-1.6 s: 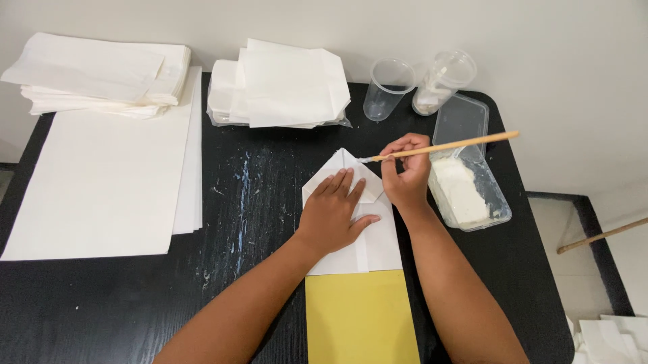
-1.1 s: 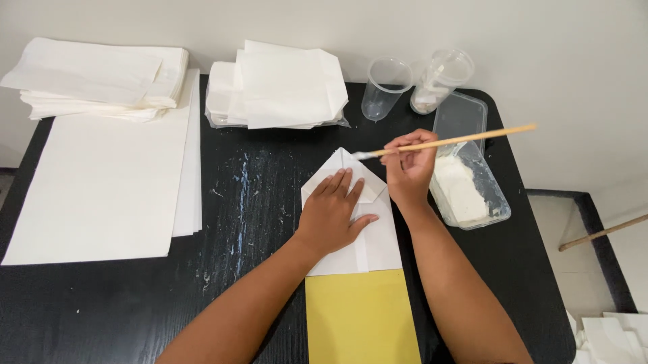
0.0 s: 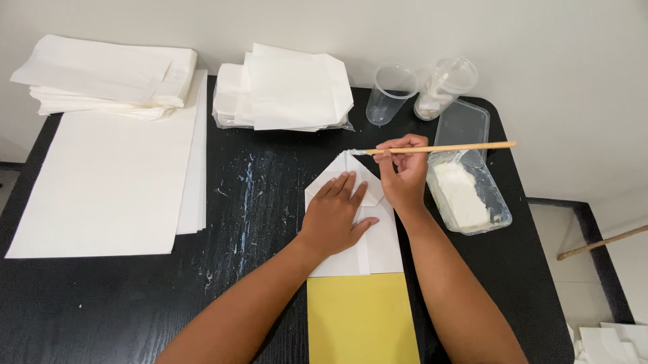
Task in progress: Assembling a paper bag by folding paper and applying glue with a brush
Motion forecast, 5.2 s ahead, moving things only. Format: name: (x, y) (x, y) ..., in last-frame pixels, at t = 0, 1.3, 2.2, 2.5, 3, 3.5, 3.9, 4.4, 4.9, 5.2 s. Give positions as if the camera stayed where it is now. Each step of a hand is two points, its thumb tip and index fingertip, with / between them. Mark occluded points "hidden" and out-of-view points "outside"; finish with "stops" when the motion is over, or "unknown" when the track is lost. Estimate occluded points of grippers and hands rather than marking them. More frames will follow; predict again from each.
wooden glue brush: (433, 149) (445, 150) (447, 208) (476, 174) (468, 179) (472, 194) stops
white folded paper bag: (354, 218) (355, 220) (352, 227) (353, 228) (355, 228) (355, 227) (347, 220) (342, 219) (333, 233) (332, 236)
yellow cardboard template: (359, 295) (360, 297) (354, 296) (353, 296) (355, 297) (354, 298) (346, 298) (343, 301) (350, 315) (351, 317)
left hand: (378, 219)/(366, 184) (379, 219)/(366, 184) (376, 222)/(366, 187) (376, 222)/(367, 187) (378, 223)/(367, 184) (352, 196)/(340, 168) (341, 201)/(317, 158) (337, 187)/(323, 167) (323, 184)/(322, 158) (322, 185)/(325, 156)
right hand: (384, 151)/(397, 145) (395, 158)/(407, 150) (450, 201)/(414, 173) (472, 192)/(464, 169) (449, 183)/(459, 168) (381, 176)/(389, 157) (359, 178)/(379, 172) (347, 187)/(379, 165) (330, 201)/(358, 167) (327, 204)/(355, 170)

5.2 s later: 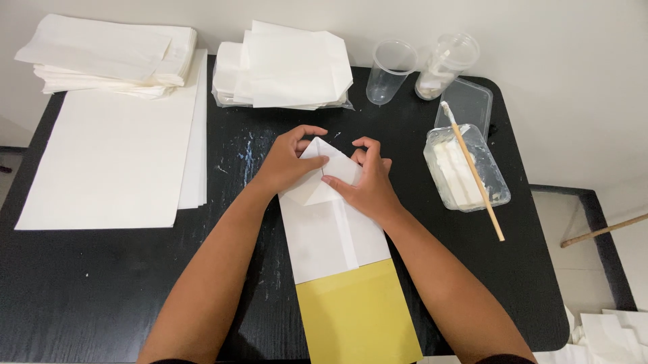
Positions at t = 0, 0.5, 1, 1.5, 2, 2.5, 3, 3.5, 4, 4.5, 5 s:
white folded paper bag: (332, 211) (337, 214) (341, 206) (343, 204) (343, 205) (344, 203) (343, 199) stops
yellow cardboard template: (350, 289) (350, 287) (351, 279) (350, 277) (350, 278) (350, 275) (347, 273) (344, 272) stops
left hand: (323, 161)/(325, 133) (327, 163)/(338, 137) (319, 153)/(335, 144) (333, 166)/(330, 137) (337, 172)/(334, 135) (313, 145)/(319, 132) (337, 163)/(334, 129) (334, 162)/(330, 129) (333, 157)/(330, 122) (335, 161)/(327, 116) (341, 166)/(329, 114)
right hand: (327, 180)/(355, 146) (334, 181)/(356, 144) (347, 169)/(365, 138) (349, 166)/(369, 136) (364, 148)/(367, 137) (350, 155)/(368, 133) (359, 149)/(369, 132) (356, 150)/(370, 131) (344, 161)/(358, 136) (350, 154)/(364, 132) (375, 139)/(374, 130)

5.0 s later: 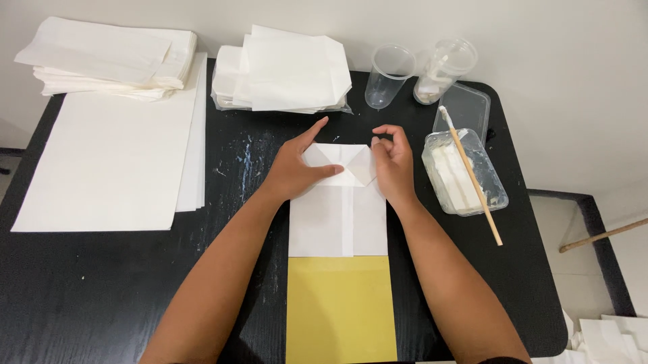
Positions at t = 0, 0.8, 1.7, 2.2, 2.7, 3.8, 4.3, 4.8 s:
white folded paper bag: (338, 200) (337, 200) (336, 201) (335, 202) (338, 202) (340, 201) (351, 192) (368, 151)
yellow cardboard template: (339, 275) (338, 275) (338, 275) (337, 277) (338, 277) (339, 276) (337, 269) (310, 213)
left hand: (340, 169)/(328, 117) (336, 170)/(327, 119) (328, 172)/(321, 114) (325, 170)/(326, 124) (327, 159)/(331, 136) (325, 157)/(327, 134) (341, 148)/(333, 125) (325, 144)/(305, 143)
right hand: (374, 143)/(373, 134) (346, 162)/(360, 136) (350, 167)/(356, 139) (349, 175)/(351, 141) (351, 157)/(353, 142) (352, 178)/(354, 146) (367, 143)/(377, 131) (424, 115)/(428, 113)

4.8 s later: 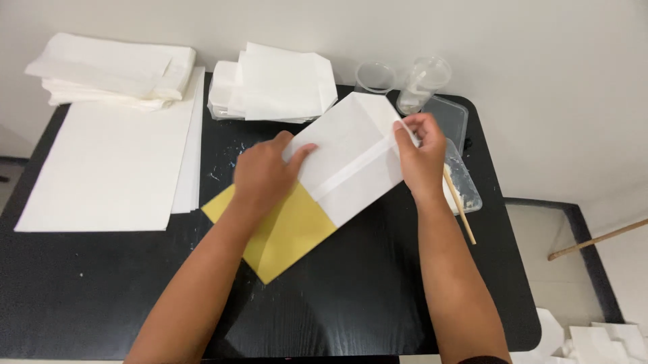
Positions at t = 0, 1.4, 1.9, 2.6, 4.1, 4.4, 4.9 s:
white folded paper bag: (349, 157) (430, 146) (332, 157) (309, 181) (254, 121) (242, 62) (287, 85)
yellow cardboard template: (296, 212) (288, 222) (296, 228) stops
left hand: (310, 150)/(292, 150) (288, 173)/(279, 170) (293, 160)/(293, 149) (311, 197)/(276, 139) (235, 136)/(222, 124) (224, 79)/(212, 65) (327, 129)/(319, 89)
right hand: (399, 124)/(404, 123) (485, 148)/(497, 143) (396, 144)/(412, 130) (354, 173)/(354, 166) (335, 182)/(336, 179) (317, 192)/(316, 190) (318, 195)/(317, 192)

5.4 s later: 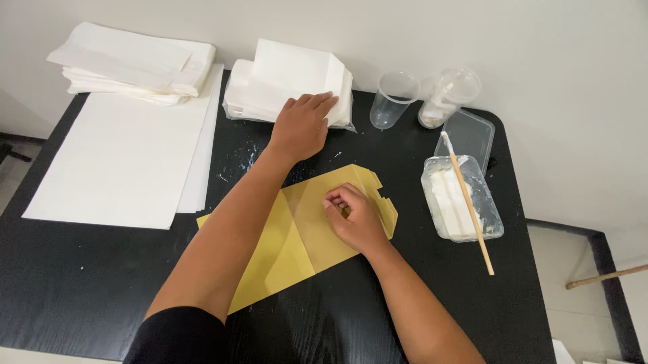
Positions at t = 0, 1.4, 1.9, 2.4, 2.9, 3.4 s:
yellow cardboard template: (300, 234) (300, 234) (300, 234) (300, 234) (306, 233) (323, 226)
left hand: (326, 121)/(335, 100) (352, 105)/(349, 84) (350, 102)/(347, 86) (347, 106)/(342, 82) (270, 149)/(258, 112) (139, 233)/(133, 192)

